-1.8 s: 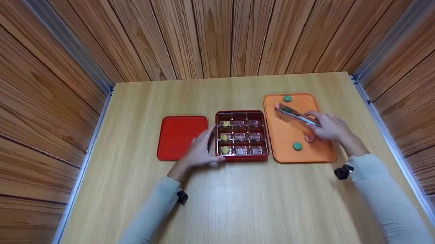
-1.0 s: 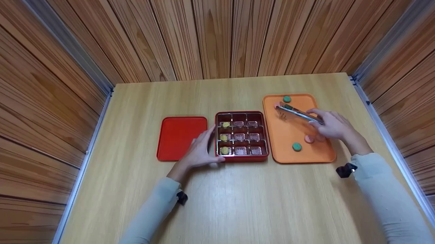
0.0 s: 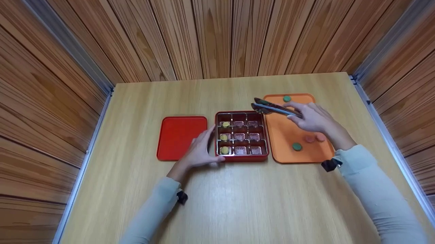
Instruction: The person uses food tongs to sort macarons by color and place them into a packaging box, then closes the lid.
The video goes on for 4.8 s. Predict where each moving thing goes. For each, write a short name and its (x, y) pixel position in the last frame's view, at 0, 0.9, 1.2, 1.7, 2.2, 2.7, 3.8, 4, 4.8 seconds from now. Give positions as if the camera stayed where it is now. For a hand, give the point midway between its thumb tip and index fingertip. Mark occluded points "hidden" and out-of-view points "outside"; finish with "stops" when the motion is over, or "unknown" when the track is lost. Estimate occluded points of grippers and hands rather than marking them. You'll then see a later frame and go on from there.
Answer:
metal food tongs: (277, 109) (256, 115) (255, 117) (254, 118) (256, 115) (272, 106) (301, 100) (301, 100) (297, 101)
green macaron: (260, 106) (239, 116) (238, 117) (238, 123) stops
right hand: (287, 113) (266, 118) (266, 119) (265, 120) (267, 118) (283, 110) (311, 106) (312, 106) (306, 107)

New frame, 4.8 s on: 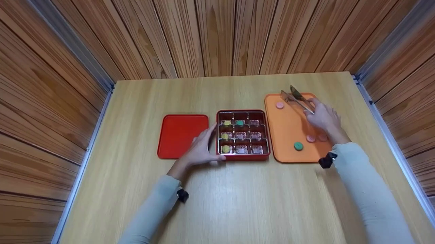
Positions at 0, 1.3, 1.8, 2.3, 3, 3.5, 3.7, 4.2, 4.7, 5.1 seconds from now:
metal food tongs: (299, 100) (301, 101) (293, 102) (281, 109) (266, 123) (259, 131) (259, 132) (258, 131) (265, 129) (284, 130)
green macaron: (290, 98) (289, 96) (280, 96) (263, 103) (247, 119) (240, 128) (240, 130) (242, 136) stops
right hand: (308, 107) (309, 107) (302, 108) (290, 114) (277, 127) (271, 134) (270, 135) (271, 135) (278, 133) (295, 134)

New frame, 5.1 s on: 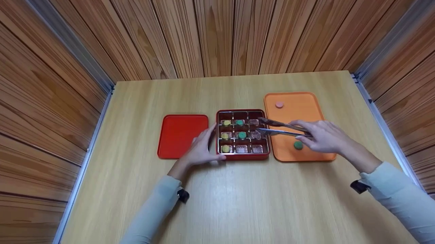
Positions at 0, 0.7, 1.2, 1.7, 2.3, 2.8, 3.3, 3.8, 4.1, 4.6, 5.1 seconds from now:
metal food tongs: (284, 129) (312, 134) (317, 138) (317, 140) (317, 140) (318, 132) (313, 127) (297, 126) (286, 127) (269, 133) (259, 138)
green macaron: (298, 145) (298, 145) (298, 145) (298, 145) (298, 143) (298, 132) hidden hidden hidden hidden hidden
right hand: (295, 133) (322, 137) (327, 140) (328, 143) (328, 144) (330, 136) (326, 131) (310, 130) (299, 132) (283, 136) (274, 140)

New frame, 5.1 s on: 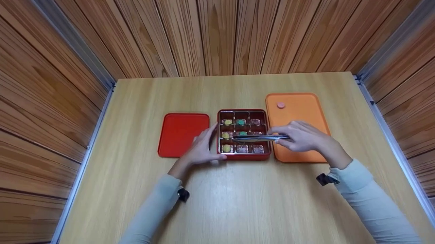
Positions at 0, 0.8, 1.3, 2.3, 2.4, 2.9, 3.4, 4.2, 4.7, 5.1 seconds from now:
metal food tongs: (260, 138) (261, 142) (260, 142) (273, 116) (275, 114) (285, 106) (297, 101) (294, 108) stops
right hand: (275, 141) (275, 144) (274, 145) (285, 123) (287, 121) (296, 113) (306, 108) (303, 113) stops

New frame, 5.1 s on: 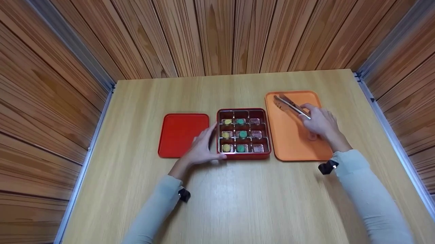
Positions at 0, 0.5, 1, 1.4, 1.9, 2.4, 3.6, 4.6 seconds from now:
metal food tongs: (294, 106) (295, 104) (290, 106) (282, 110) (273, 116) (271, 118) (301, 117) (328, 132)
pink macaron: (281, 103) (282, 98) (275, 100) (265, 104) (256, 111) (254, 120) stops
right hand: (302, 113) (304, 110) (298, 112) (292, 116) (285, 122) (283, 124) (313, 123) (340, 138)

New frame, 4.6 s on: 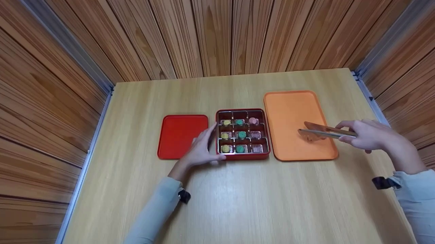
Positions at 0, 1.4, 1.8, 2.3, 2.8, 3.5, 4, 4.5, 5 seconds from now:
metal food tongs: (327, 131) (326, 129) (314, 124) (297, 120) (280, 123) (275, 125) (275, 125) (277, 124) (295, 121)
pink macaron: (311, 136) (307, 130) (294, 125) (278, 121) (260, 124) (257, 129) (256, 134) stops
right hand: (339, 137) (338, 135) (323, 129) (309, 124) (294, 127) (288, 128) (288, 128) (291, 127) (308, 125)

